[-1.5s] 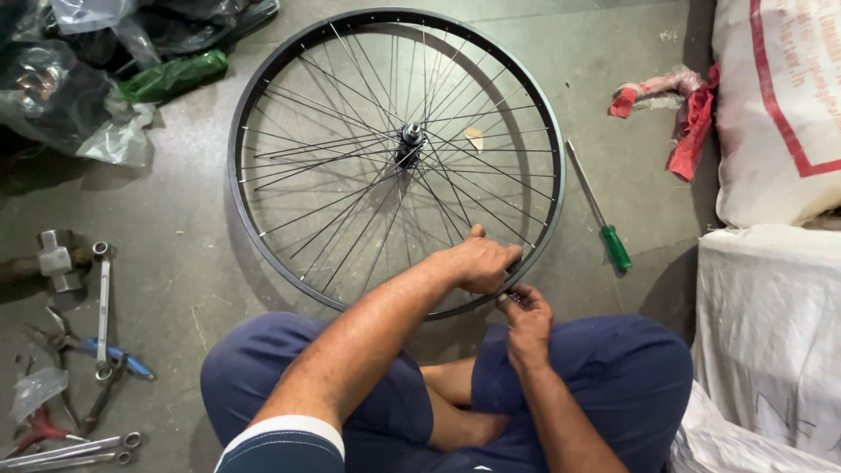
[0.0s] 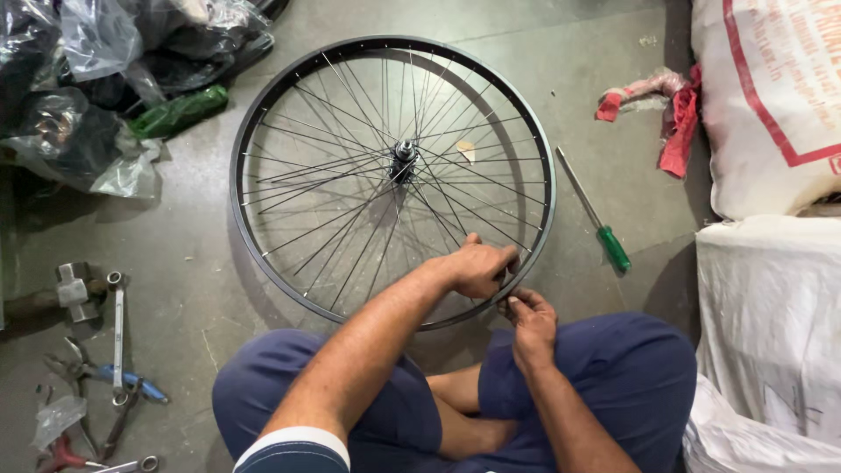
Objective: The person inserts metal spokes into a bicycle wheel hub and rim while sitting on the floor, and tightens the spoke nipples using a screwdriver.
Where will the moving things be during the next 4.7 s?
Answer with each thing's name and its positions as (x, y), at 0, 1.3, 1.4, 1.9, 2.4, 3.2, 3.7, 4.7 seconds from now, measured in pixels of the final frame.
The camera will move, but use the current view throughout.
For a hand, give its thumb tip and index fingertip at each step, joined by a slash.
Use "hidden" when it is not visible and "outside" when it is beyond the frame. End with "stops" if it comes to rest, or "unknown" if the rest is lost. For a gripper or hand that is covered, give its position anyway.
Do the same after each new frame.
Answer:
black spoked bicycle wheel: (394, 179) (400, 177) (398, 174) (405, 170) (403, 162) (387, 169) (388, 172) (396, 174)
left hand: (495, 283)/(507, 270) (418, 196)/(410, 194) (431, 189)/(420, 187) (400, 231)/(394, 207) (437, 271)/(419, 263) (495, 260)/(481, 258) (497, 261)/(483, 258) (497, 267)/(502, 250)
right hand: (512, 298)/(511, 292) (500, 284)/(499, 278) (500, 284)/(499, 276) (503, 277)/(501, 269) (505, 264)/(504, 257) (530, 291)/(528, 289) (513, 288)/(517, 280) (511, 288)/(514, 279)

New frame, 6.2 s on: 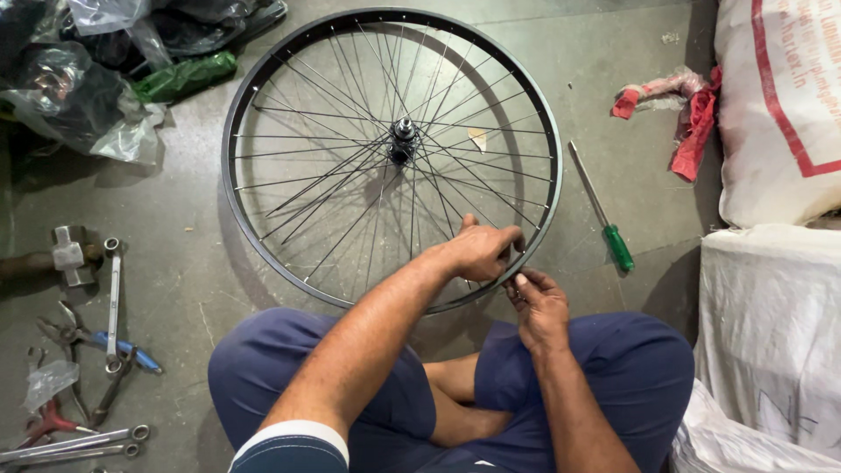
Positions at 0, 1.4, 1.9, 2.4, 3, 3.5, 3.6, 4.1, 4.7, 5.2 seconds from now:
left hand: (500, 263)/(516, 247) (501, 260)/(513, 249) (465, 246)/(440, 229) (482, 250)/(470, 250) (486, 247)/(471, 238) (487, 247)/(472, 236) (488, 247)/(473, 238) (488, 247)/(473, 239) (487, 247)/(472, 240) (491, 258)/(475, 242)
right hand: (521, 279)/(524, 271) (513, 282)/(516, 274) (508, 274)/(510, 267) (509, 278)/(522, 278) (504, 280)/(510, 273) (503, 276)/(505, 269) (499, 273)/(503, 264) stops

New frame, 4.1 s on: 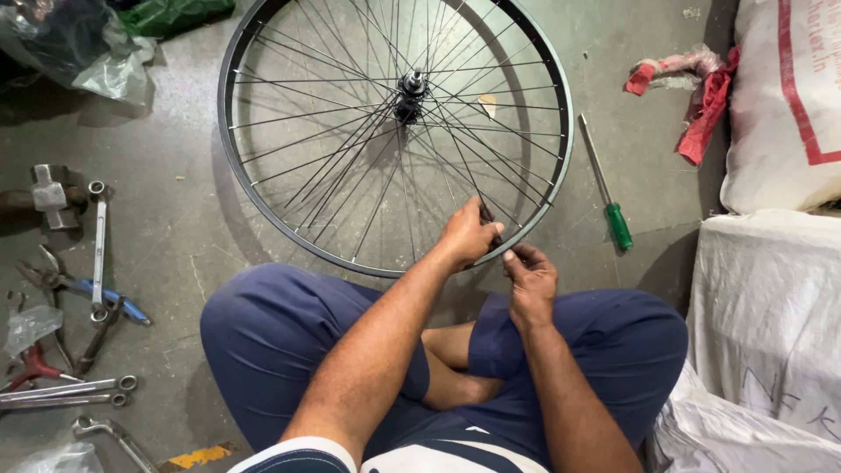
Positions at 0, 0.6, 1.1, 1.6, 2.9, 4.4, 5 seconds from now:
black spoked bicycle wheel: (397, 116) (399, 116) (399, 116) (397, 121) (415, 145) (409, 135) (407, 142)
left hand: (499, 226)/(484, 218) (498, 226)/(483, 219) (502, 238)/(485, 221) (499, 236)/(479, 218) (514, 258)/(520, 248) (511, 254)/(521, 241) (508, 177)/(513, 170)
right hand: (504, 253)/(509, 247) (500, 255)/(505, 248) (504, 254)/(510, 247) (497, 257)/(504, 247) (519, 269)/(527, 264) (522, 262)/(531, 259) (518, 253)/(525, 251)

